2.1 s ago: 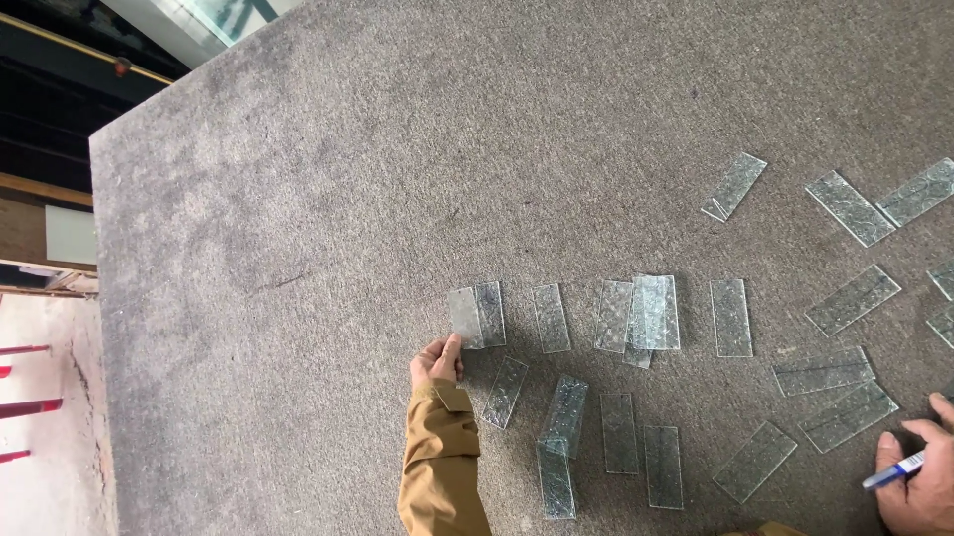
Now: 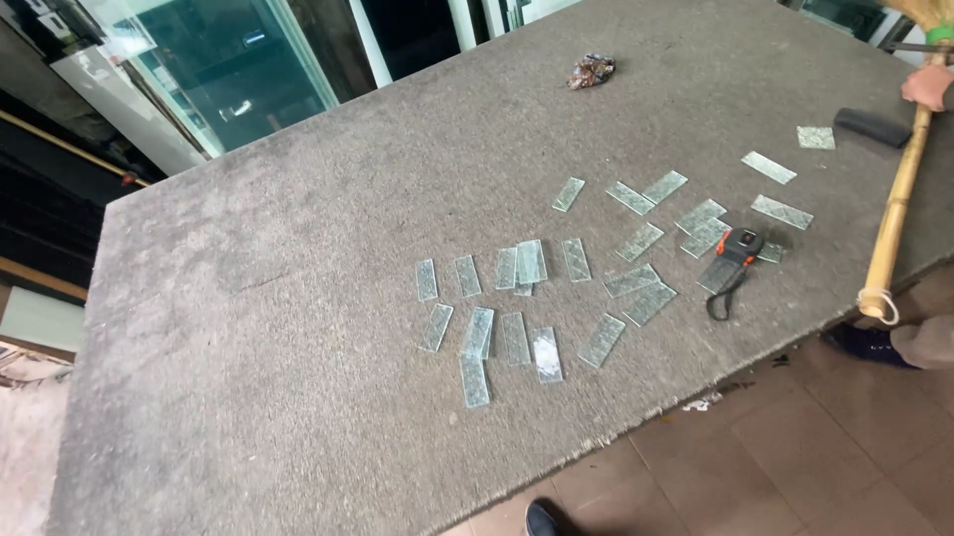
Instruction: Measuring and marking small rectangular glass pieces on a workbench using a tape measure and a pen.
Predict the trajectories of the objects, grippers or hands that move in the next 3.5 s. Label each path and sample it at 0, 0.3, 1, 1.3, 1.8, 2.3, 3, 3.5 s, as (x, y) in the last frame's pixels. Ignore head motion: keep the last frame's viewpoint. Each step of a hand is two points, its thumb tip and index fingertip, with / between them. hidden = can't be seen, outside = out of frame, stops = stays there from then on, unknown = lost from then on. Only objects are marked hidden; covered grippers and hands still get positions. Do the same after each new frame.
white and blue pen: hidden (687, 453) (539, 275) (583, 248) (542, 235) (545, 268) (558, 268) (576, 207)
rectangular patterned glass piece: (531, 261) (531, 261) (520, 268) (557, 242) (527, 224) stops
rectangular patterned glass piece: (505, 268) (505, 268) (505, 268) (505, 268) (500, 278) (502, 274) (499, 286) (495, 288)
rectangular patterned glass piece: hidden hidden hidden (523, 260) (523, 260) (528, 274) (542, 280) (533, 289)
rectangular patterned glass piece: (523, 283) (523, 283) (523, 283) (523, 283) (523, 283) (523, 283) (521, 292) (506, 302)

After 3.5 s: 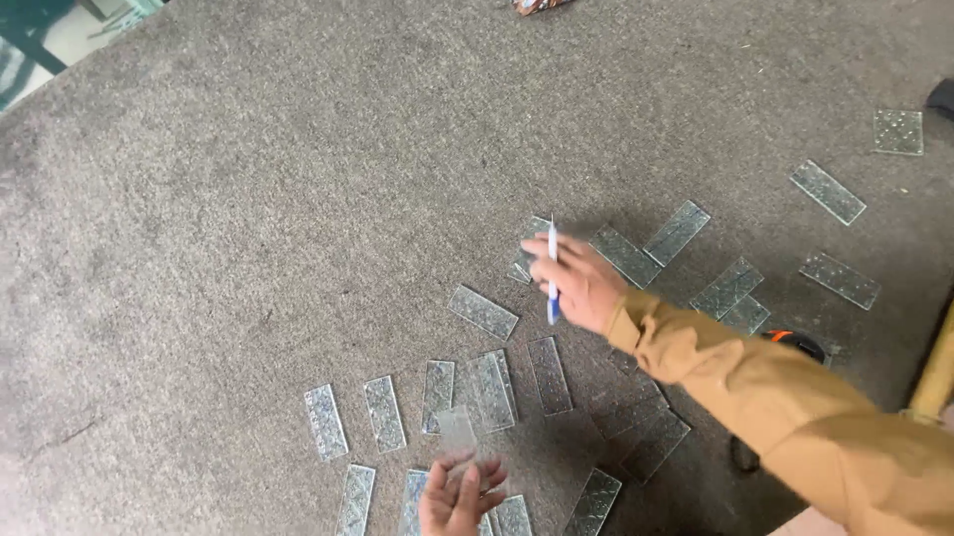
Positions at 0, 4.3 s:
white and blue pen: (552, 271) (833, 288)
rectangular patterned glass piece: (839, 280) (817, 278)
left hand: (473, 470)/(471, 459) (563, 520)/(531, 484)
right hand: (540, 277)/(538, 278) (830, 308)/(819, 268)

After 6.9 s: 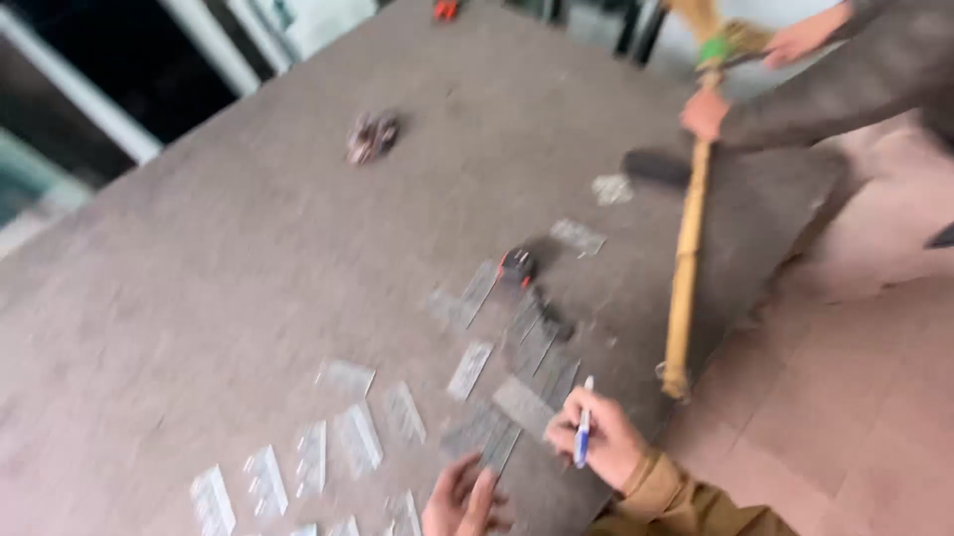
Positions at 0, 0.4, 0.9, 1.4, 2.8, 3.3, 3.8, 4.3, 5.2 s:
white and blue pen: (584, 423) outside (607, 502) (575, 502) outside outside outside (587, 532) outside
rectangular patterned glass piece: (526, 406) outside outside outside outside outside outside outside outside
rectangular patterned glass piece: (496, 447) (496, 447) (496, 447) (540, 520) outside stops
left hand: (503, 489)/(492, 469) outside outside outside outside outside outside outside outside
right hand: (549, 432)/(579, 426) outside (560, 504)/(574, 525) (572, 510)/(568, 513) outside outside outside outside outside

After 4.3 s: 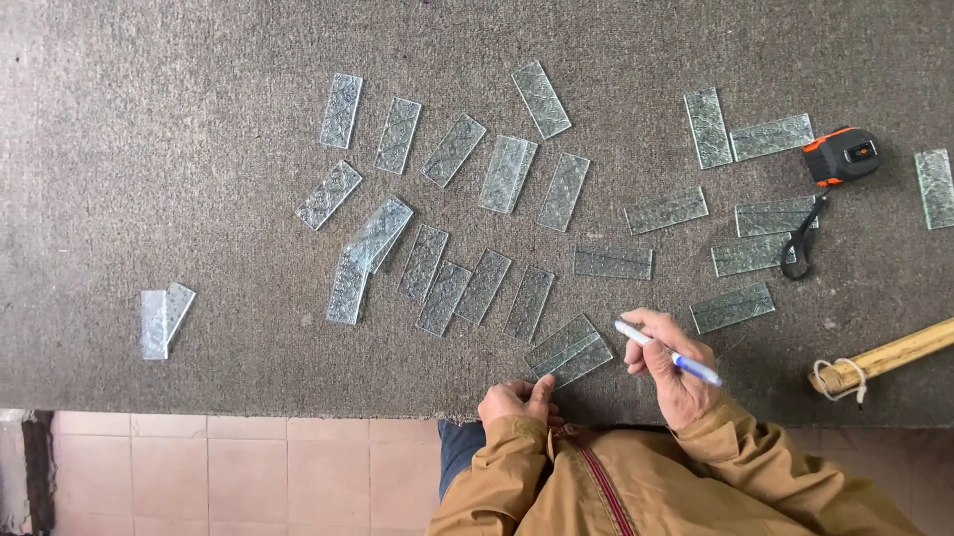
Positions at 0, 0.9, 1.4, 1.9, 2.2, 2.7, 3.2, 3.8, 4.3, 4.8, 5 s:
white and blue pen: (668, 353) (590, 344) (605, 337) (696, 322) (631, 371) (606, 370) (601, 357) (599, 357) (623, 410) (580, 385) (592, 389)
left hand: (553, 376)/(549, 398) (555, 377)/(549, 399) (554, 376)/(550, 398) (555, 375)/(550, 395) (544, 387)/(546, 405) (526, 382)/(517, 393) (509, 386)/(526, 357) (496, 396)/(536, 366) (497, 390)/(533, 364) (502, 392)/(533, 361) (525, 381)/(526, 341)
right hand: (646, 342)/(622, 325) (558, 349)/(553, 355) (576, 342)/(570, 344) (658, 314)/(643, 308) (590, 387)/(611, 346) (540, 389)/(604, 341) (539, 388)/(608, 339) (539, 386)/(607, 339) (578, 388)/(625, 384) (534, 385)/(586, 373) (540, 388)/(598, 375)

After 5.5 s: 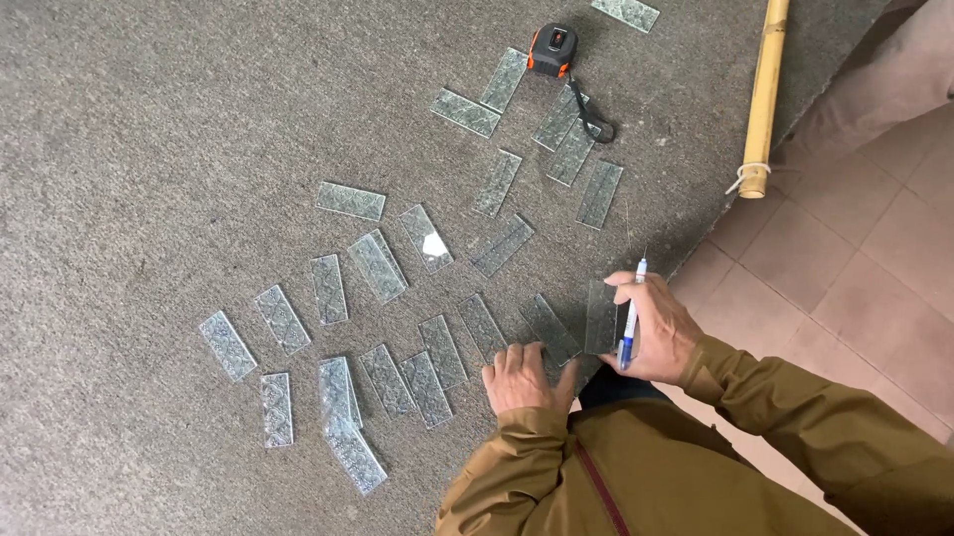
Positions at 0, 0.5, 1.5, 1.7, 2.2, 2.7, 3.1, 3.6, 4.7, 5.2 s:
white and blue pen: (632, 313) (610, 314) (642, 294) (651, 296) (592, 310) (579, 305) (576, 305) (592, 302) (575, 305) (577, 305)
rectangular patterned glass piece: (601, 317) (588, 327) (614, 306) (619, 306) (570, 320) (556, 318) (554, 316) (571, 311) (555, 316) (554, 316)
rectangular patterned glass piece: (549, 329) (549, 333) (548, 340) (528, 320) (538, 322) stops
left hand: (573, 363)/(541, 353) (552, 382)/(531, 356) (529, 365)/(530, 330) (550, 336)/(516, 341) (515, 381)/(517, 375) (545, 388)/(532, 361) (565, 387)/(535, 350) (557, 386)/(532, 353) (572, 394)/(547, 342) (556, 387)/(527, 347)
right hand: (604, 357)/(617, 303) (606, 367)/(598, 313) (622, 346)/(625, 289) (622, 348)/(632, 288) (588, 359)/(578, 306) (579, 355)/(565, 304) (575, 353)/(562, 301) (586, 351)/(577, 296) (577, 351)/(564, 303) (576, 355)/(563, 303)

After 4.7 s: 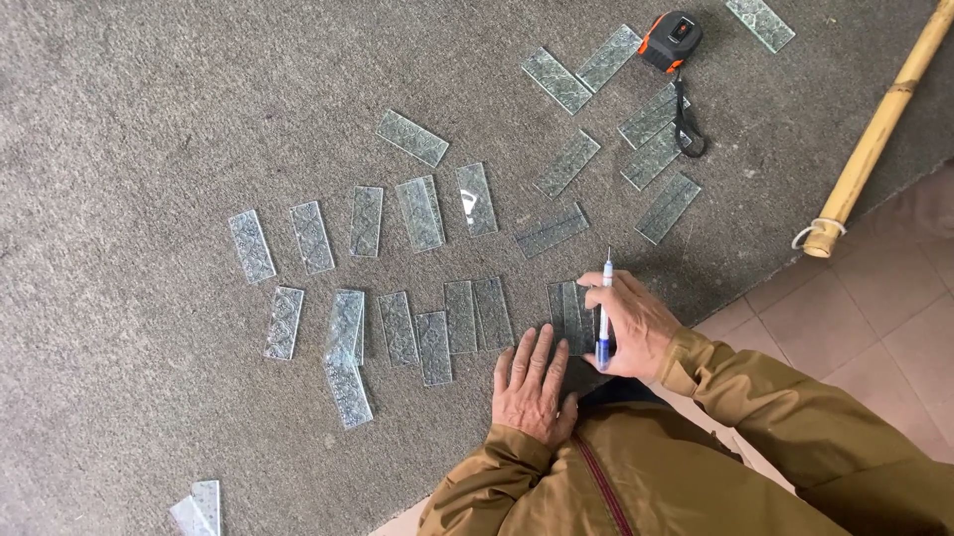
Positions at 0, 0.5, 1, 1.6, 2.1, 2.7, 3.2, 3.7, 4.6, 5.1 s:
white and blue pen: (604, 313) (605, 313) (603, 312) (626, 306) (617, 325) (613, 325) (618, 328) (620, 337) (607, 229) (602, 245)
black and orange tape measure: (671, 40) (671, 40) (671, 40) (671, 40) (671, 40) (671, 40) (671, 40) (671, 40) (671, 40) (686, 147)
left hand: (573, 397)/(564, 340) (559, 385)/(543, 338) (581, 393)/(572, 339) (581, 394)/(571, 339) (583, 397)/(569, 339) (581, 396)/(569, 340) (567, 390)/(554, 342) (552, 393)/(537, 345) (499, 384)/(485, 348) unknown
right hand: (590, 358)/(594, 307) (588, 361)/(593, 306) (590, 353)/(590, 307) (591, 336)/(612, 295) (595, 336)/(600, 303) (590, 338)/(596, 306) (594, 338)/(600, 306) (597, 347)/(606, 325) (610, 248)/(621, 225) (528, 21)/outside

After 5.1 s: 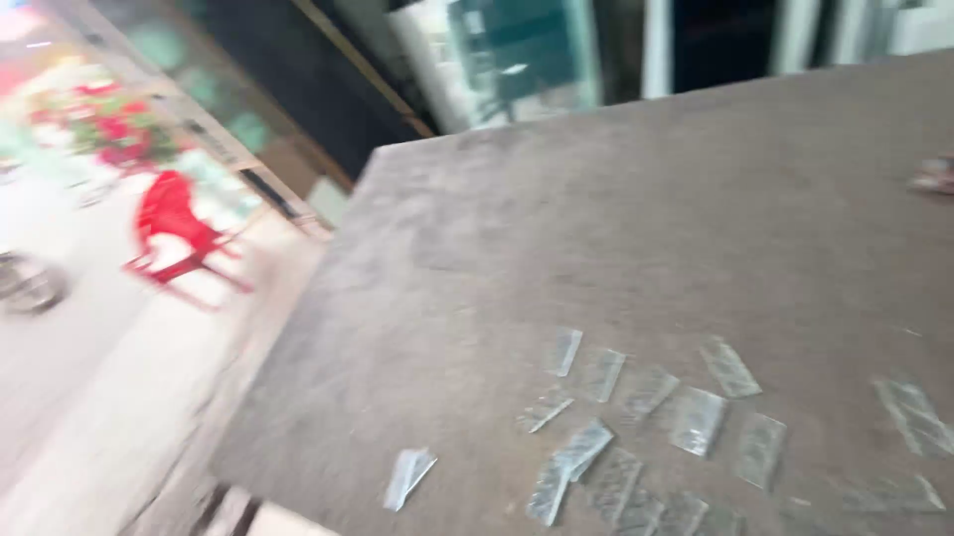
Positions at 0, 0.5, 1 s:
white and blue pen: (820, 499) (804, 508) (787, 518)
black and orange tape measure: (946, 468) outside outside
right hand: (838, 278)/(868, 243) (670, 351)/(651, 331) outside

